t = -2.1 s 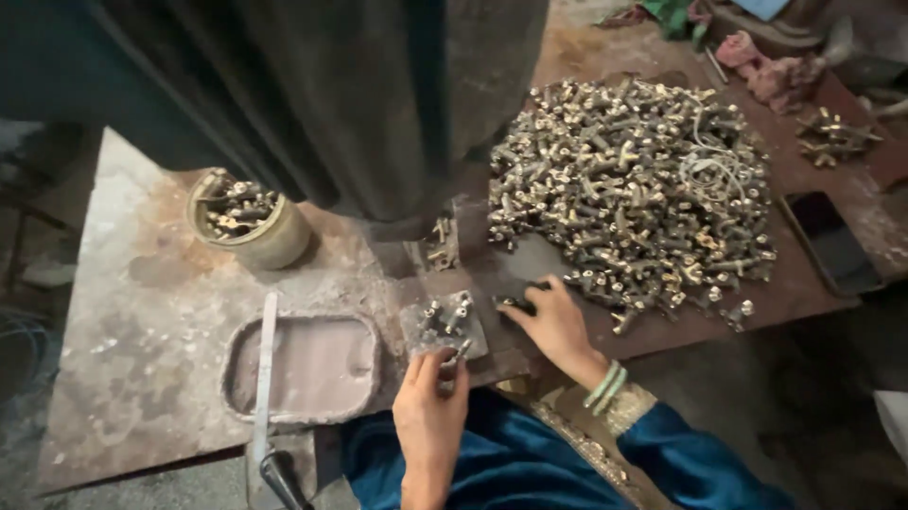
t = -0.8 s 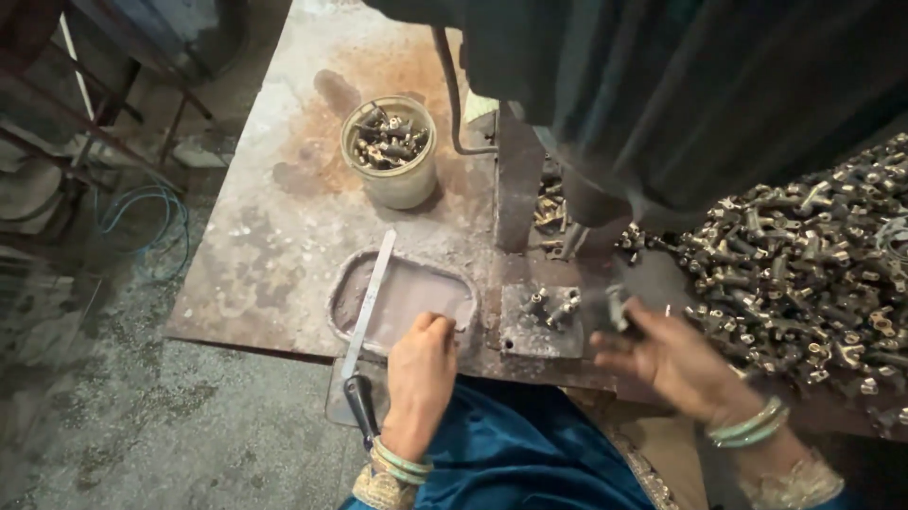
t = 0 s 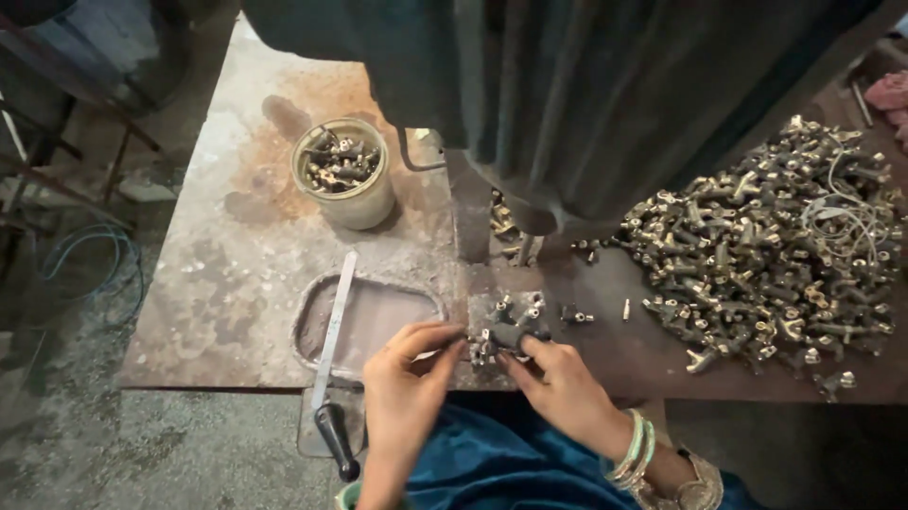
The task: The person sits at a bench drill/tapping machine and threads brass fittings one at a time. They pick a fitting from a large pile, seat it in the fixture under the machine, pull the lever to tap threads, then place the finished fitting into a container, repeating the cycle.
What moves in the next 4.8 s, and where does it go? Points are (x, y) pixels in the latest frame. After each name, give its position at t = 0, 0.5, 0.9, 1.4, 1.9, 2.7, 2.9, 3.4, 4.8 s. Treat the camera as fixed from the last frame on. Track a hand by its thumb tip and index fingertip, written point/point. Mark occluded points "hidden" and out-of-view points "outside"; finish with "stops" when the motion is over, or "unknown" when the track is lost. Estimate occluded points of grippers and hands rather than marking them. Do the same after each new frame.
dark cylindrical holder with metal tip: (508, 337) (543, 295) (539, 276) (542, 274) (542, 262) (537, 260) (531, 271) (538, 270) (547, 319)
brass fitting: (529, 316) hidden hidden hidden hidden hidden hidden (487, 338) hidden
left hand: (461, 344)/(459, 327) (519, 313)/(519, 286) (478, 297)/(459, 261) (540, 352)/(544, 323) (507, 340)/(507, 292) (512, 340)/(519, 304) (507, 343)/(518, 303) (488, 357)/(475, 332) (516, 332)/(511, 314)
right hand: (503, 361)/(513, 360) (535, 311)/(525, 290) (530, 291)/(523, 286) (529, 289)/(520, 283) (526, 277)/(517, 272) (531, 269)/(520, 265) (523, 283)/(513, 272) (529, 276)/(518, 268) (538, 360)/(533, 334)

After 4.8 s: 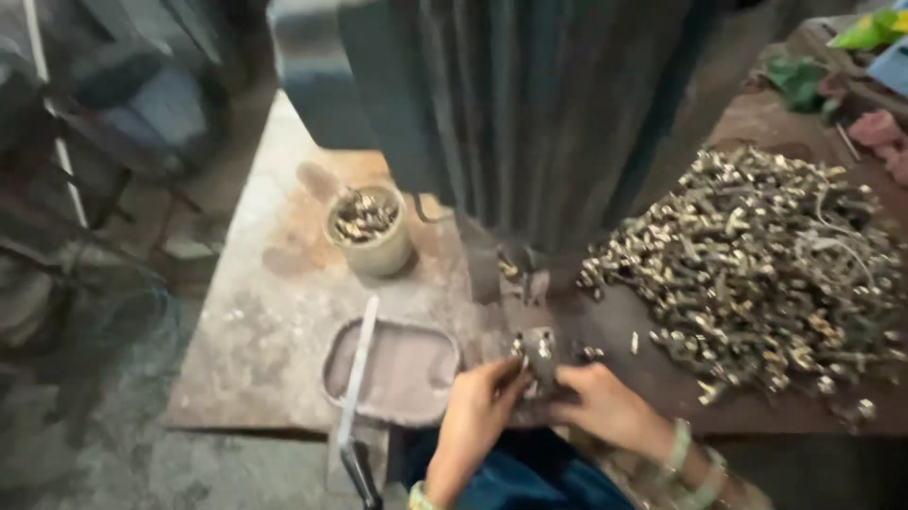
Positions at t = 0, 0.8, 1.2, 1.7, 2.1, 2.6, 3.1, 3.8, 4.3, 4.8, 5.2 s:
dark cylindrical holder with metal tip: (549, 368) (543, 316) (529, 300) (535, 302) (532, 307) (519, 307) (530, 304) (540, 307) (543, 303) (547, 292) (539, 301)
brass fitting: (589, 353) hidden hidden (590, 408) (554, 368) (536, 366) stops
left hand: (519, 382)/(513, 364) (531, 333)/(519, 309) (569, 414)/(571, 386) (585, 393)/(586, 381) (553, 412)/(576, 373) (618, 375)/(619, 360) (604, 447)/(619, 411) (657, 416)/(664, 381) (631, 336)/(630, 310) (618, 397)/(617, 388) (417, 391)/(421, 377)
right hand: (543, 410)/(538, 384) (535, 332)/(525, 315) (525, 322)/(508, 309) (533, 324)/(511, 314) (535, 332)/(520, 324) (519, 329)/(503, 321) (523, 318)/(515, 314) (532, 320)/(531, 330) (534, 315)/(534, 326) (537, 313)/(536, 315) (529, 319)/(519, 314)

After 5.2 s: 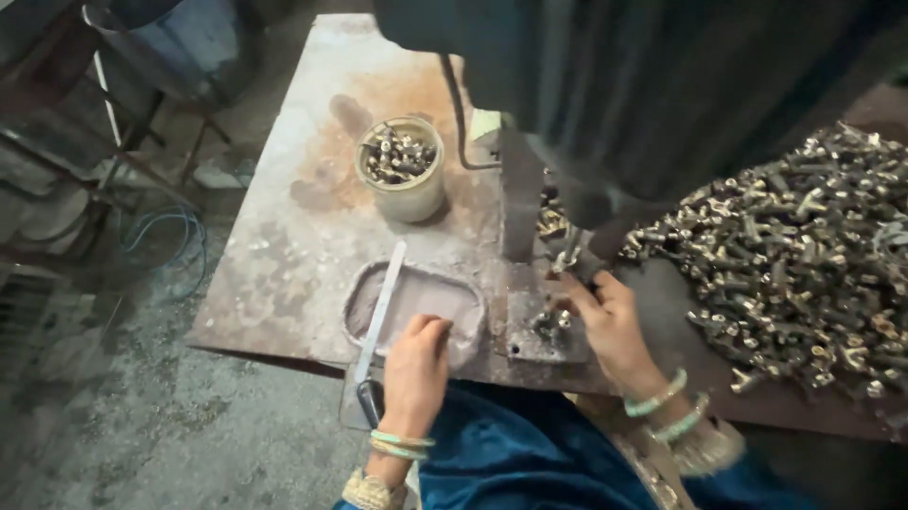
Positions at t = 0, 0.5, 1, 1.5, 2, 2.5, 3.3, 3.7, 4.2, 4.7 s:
dark cylindrical holder with metal tip: (579, 264) (586, 268) (584, 266) (584, 264) (582, 266) (576, 272) (573, 322) (581, 299) (578, 275) (575, 272)
brass fitting: (542, 323) (542, 323) (542, 323) (533, 325) (524, 327) (540, 276) (432, 187) hidden hidden hidden
small brass pin: hidden (462, 341) (546, 351) (552, 316) hidden hidden hidden hidden hidden hidden
left hand: (439, 338)/(444, 324) (452, 342)/(449, 331) (543, 368)/(537, 358) (569, 360)/(566, 348) (531, 334)/(526, 315) (535, 291)/(514, 252) (444, 230)/(432, 199) (568, 324)/(563, 302) (590, 376)/(591, 356) (642, 292)/(649, 275)
right hand: (566, 281)/(555, 274) (575, 289)/(563, 272) (571, 284)/(558, 271) (572, 279)/(559, 266) (571, 285)/(560, 277) (572, 289)/(559, 286) (601, 354)/(578, 334) (577, 318)/(583, 311) (567, 289)/(553, 287) (565, 288)/(558, 286)

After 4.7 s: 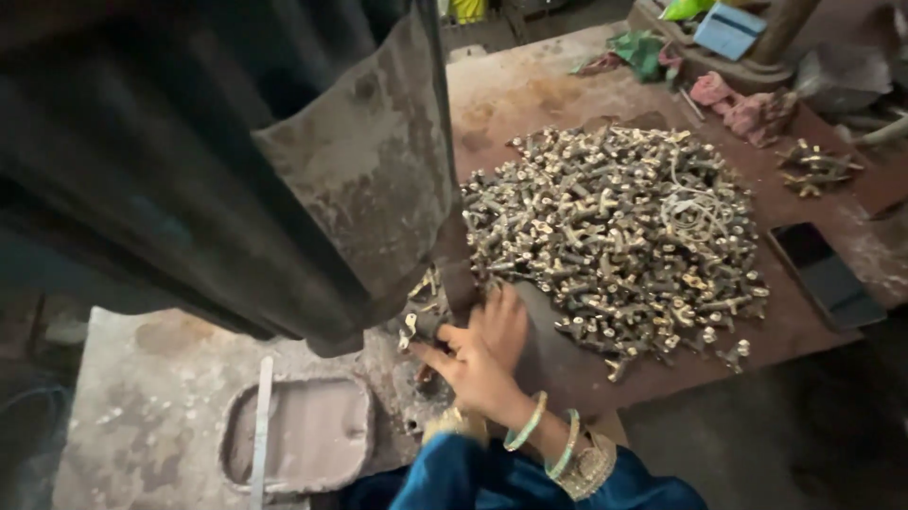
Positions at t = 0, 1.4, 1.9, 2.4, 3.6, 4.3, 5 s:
small brass pin: hidden (481, 374) hidden hidden (422, 414) hidden hidden
left hand: (503, 314)/(503, 296) (446, 412)/(443, 391) (504, 438)/(499, 413) (320, 460)/(322, 450) (427, 430)/(421, 416) (418, 405)/(417, 368) (387, 408)/(391, 370)
right hand: (415, 350)/(413, 347) (416, 345)/(400, 341) (410, 343)/(401, 339) (414, 353)/(402, 347) (410, 352)/(394, 337) (414, 348)/(399, 335) (429, 357)/(424, 353)

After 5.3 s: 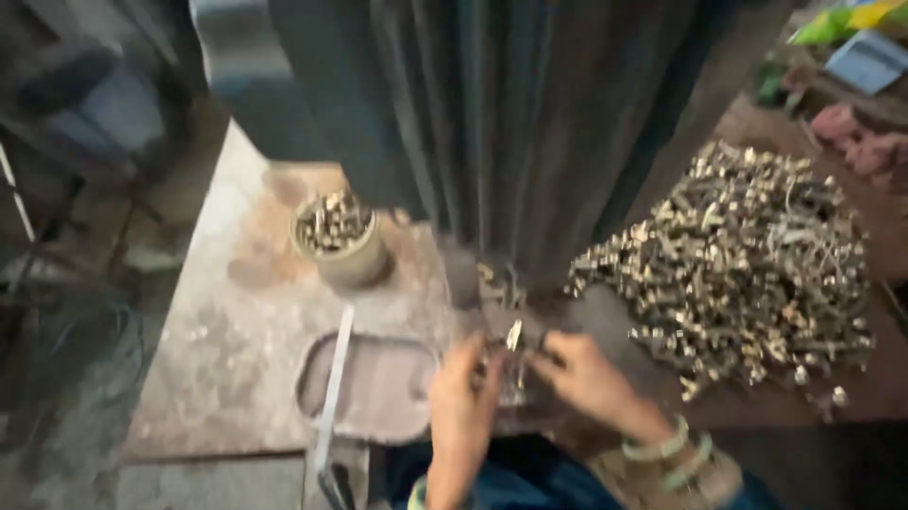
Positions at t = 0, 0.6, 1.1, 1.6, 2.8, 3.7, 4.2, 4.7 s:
dark cylindrical holder with metal tip: (528, 341) (535, 345) (540, 310) (532, 300) (533, 289) (528, 289) (540, 288) (533, 297)
brass fitting: hidden hidden hidden hidden (582, 430) (545, 388) (524, 366) (524, 366)
left hand: (486, 348)/(479, 321) (489, 358)/(486, 331) (511, 321)/(504, 293) (601, 324)/(605, 303) (586, 432)/(586, 434) (571, 362)/(567, 332) (481, 394)/(483, 382) (389, 380)/(392, 373)
right hand: (528, 360)/(533, 355) (541, 366)/(555, 356) (534, 320)/(521, 306) (527, 319)/(508, 306) (533, 304)/(511, 305) (529, 313)/(507, 306) (529, 306)/(515, 293) (523, 313)/(509, 295)

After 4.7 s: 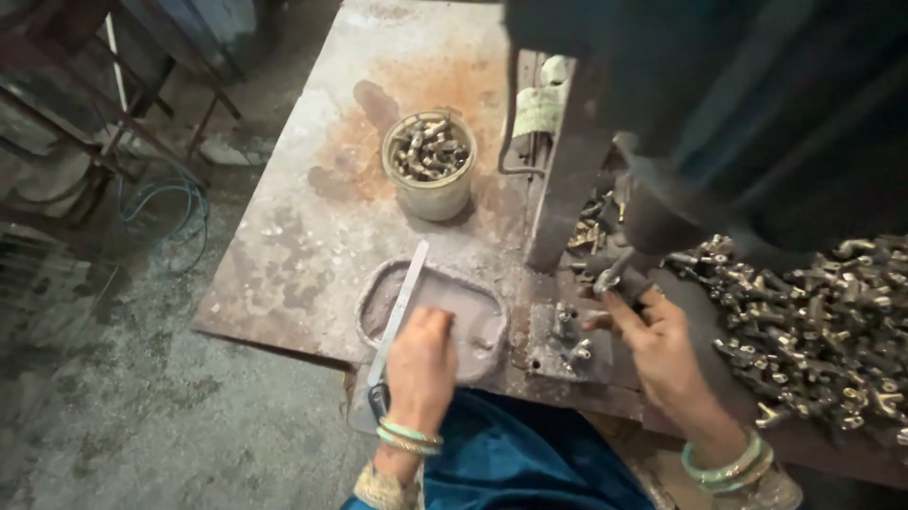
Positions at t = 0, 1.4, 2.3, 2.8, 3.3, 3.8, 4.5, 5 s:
left hand: (446, 328)/(449, 321) (471, 352)/(478, 342) (473, 347)/(476, 332) (434, 324)/(437, 317) (445, 318)/(452, 306) (468, 343)/(470, 335) (444, 332)/(449, 316) (469, 347)/(476, 334)

